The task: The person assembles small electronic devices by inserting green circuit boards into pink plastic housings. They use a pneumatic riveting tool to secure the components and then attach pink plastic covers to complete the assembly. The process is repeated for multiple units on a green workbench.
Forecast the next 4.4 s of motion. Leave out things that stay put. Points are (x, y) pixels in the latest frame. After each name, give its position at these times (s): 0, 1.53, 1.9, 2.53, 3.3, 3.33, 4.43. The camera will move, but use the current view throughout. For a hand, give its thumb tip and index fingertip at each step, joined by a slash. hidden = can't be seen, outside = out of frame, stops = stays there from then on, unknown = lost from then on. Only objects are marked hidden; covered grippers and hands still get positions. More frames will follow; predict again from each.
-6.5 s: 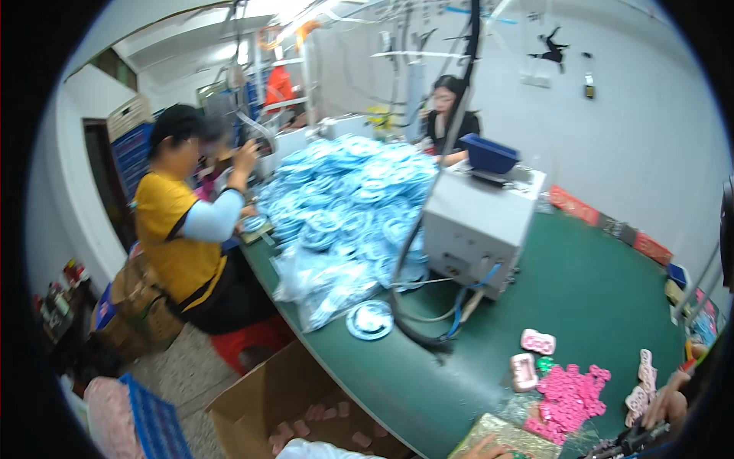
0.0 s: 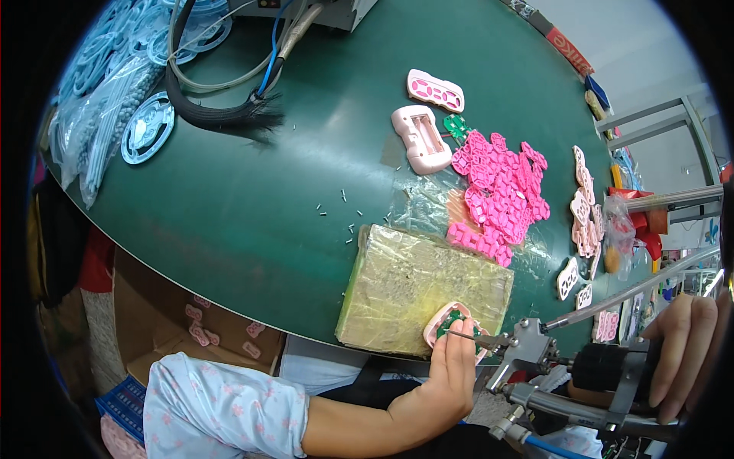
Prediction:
pale pink housing with battery compartment: (452, 328) (459, 311) (457, 309) (453, 308) stops
green circuit board: (452, 326) (491, 314) (487, 304) (489, 303) (514, 310) stops
black pneumatic driver with blue hose: (591, 367) (648, 217) (646, 201) (605, 150) stops
pale pink cover with button holes: hidden hidden hidden hidden (593, 246) (592, 245) (425, 315)
left hand: (451, 373)/(459, 334) (425, 343)/(456, 287) (415, 338)/(434, 328) (399, 333)/(430, 327) (366, 317)/(372, 280) (367, 312)/(371, 271) (436, 294)/(432, 260)

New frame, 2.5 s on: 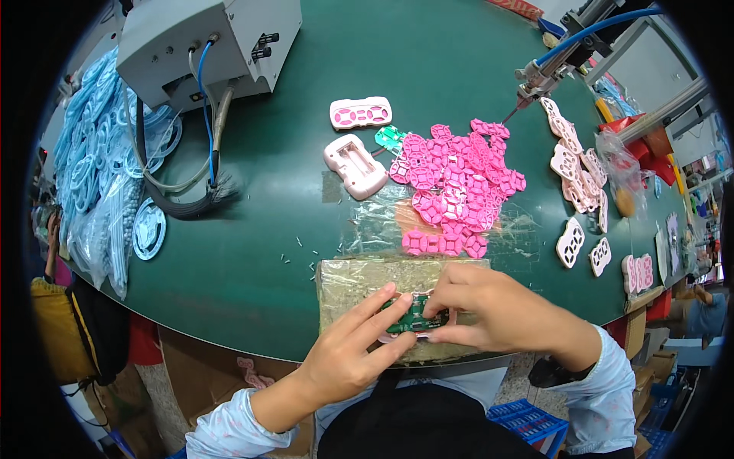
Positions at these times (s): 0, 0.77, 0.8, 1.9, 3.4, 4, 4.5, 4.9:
green circuit board: (416, 313) (445, 316) (445, 316) (445, 316) hidden hidden hidden hidden
pale pink cover with button holes: hidden (594, 200) (594, 199) (385, 328) (437, 302) (433, 320) (430, 319) (444, 321)
bright pink button pad: hidden hidden hidden (478, 218) (440, 301) (500, 337) (449, 324) (452, 324)
left hand: (386, 345)/(411, 335) (344, 336)/(335, 306) (342, 333)/(330, 299) (386, 308)/(384, 276) (421, 325)/(435, 299) (405, 286)/(420, 280) (456, 345)/(451, 281) (456, 332)/(456, 277)
right hand: (437, 334)/(438, 316) (573, 215)/(577, 202) (582, 206)/(586, 195) (477, 230)/(474, 209) (471, 298)/(478, 298) (528, 306)/(524, 288) (463, 305)/(467, 291) (456, 308)/(464, 277)

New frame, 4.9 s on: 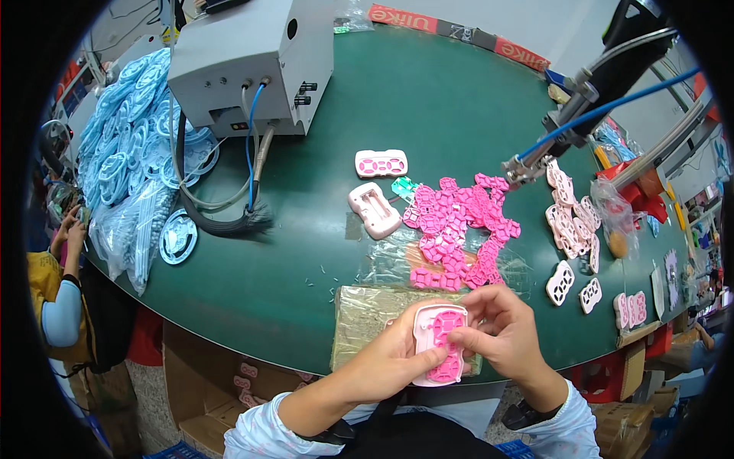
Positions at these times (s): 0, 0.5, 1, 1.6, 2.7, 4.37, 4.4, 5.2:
pale pink housing with battery compartment: hidden hidden hidden hidden (421, 351) (437, 358) (436, 360) (421, 374)
pale pink cover with button holes: (439, 343) (445, 332) (448, 327) (453, 359) (425, 340) (440, 370) (439, 372) (424, 385)
bright pink button pad: (446, 345) (451, 335) (454, 331) (454, 362) (424, 337) (443, 376) (441, 377) hidden
left hand: (449, 351)/(452, 307) (443, 349)/(449, 320) (436, 349)/(435, 314) (428, 371)/(444, 342) (399, 371)/(398, 309) (422, 372)/(420, 344) (421, 370)/(420, 344) (432, 390)/(435, 347)
right hand: (450, 331)/(458, 307) (466, 323)/(471, 314) (454, 334)/(467, 309) (467, 360)/(468, 352) (440, 372)/(425, 348) (467, 369)/(455, 342) (468, 368)/(454, 341) (424, 409)/(406, 347)

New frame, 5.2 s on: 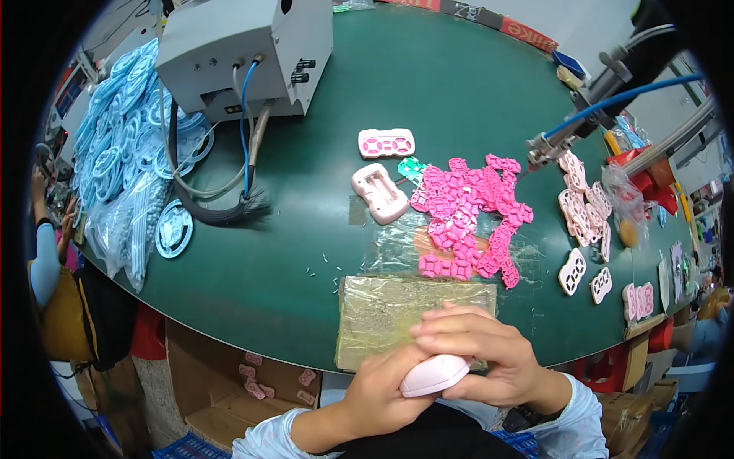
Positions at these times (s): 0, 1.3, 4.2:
pale pink housing with battery compartment: (436, 374) (435, 347) (423, 317)
black pneumatic driver with blue hose: (614, 90) (614, 90) (556, 364)
pale pink cover with button holes: (438, 384) (436, 336) (425, 334)
left hand: (445, 387)/(450, 343) (416, 360)/(422, 328) (400, 332)/(411, 303)
right hand: (438, 411)/(420, 345) (445, 356)/(449, 328) unknown

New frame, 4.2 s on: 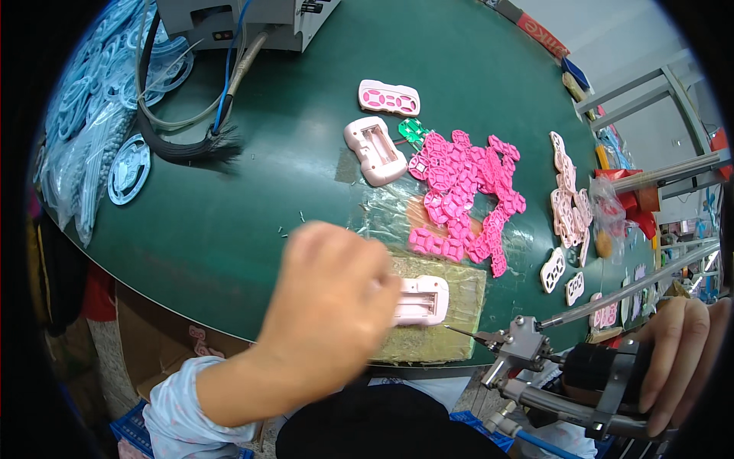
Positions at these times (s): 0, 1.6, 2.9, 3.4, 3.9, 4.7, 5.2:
pale pink housing with battery compartment: (413, 301) (419, 308) (416, 294) (420, 298) (428, 315) (455, 356) (246, 394)
black pneumatic driver with blue hose: (594, 369) (568, 309) hidden (348, 437) (681, 208) (683, 96) (683, 96)
pale pink cover with button holes: (414, 320) (423, 326) (415, 310) (418, 315) (429, 335) (454, 341) (250, 403)
left hand: (384, 316)/(402, 283) (401, 335)/(420, 291) (438, 344)/(450, 300) (455, 351)/(463, 304) (403, 346)/(419, 311) (430, 364)/(449, 321) (238, 427)/(243, 364)

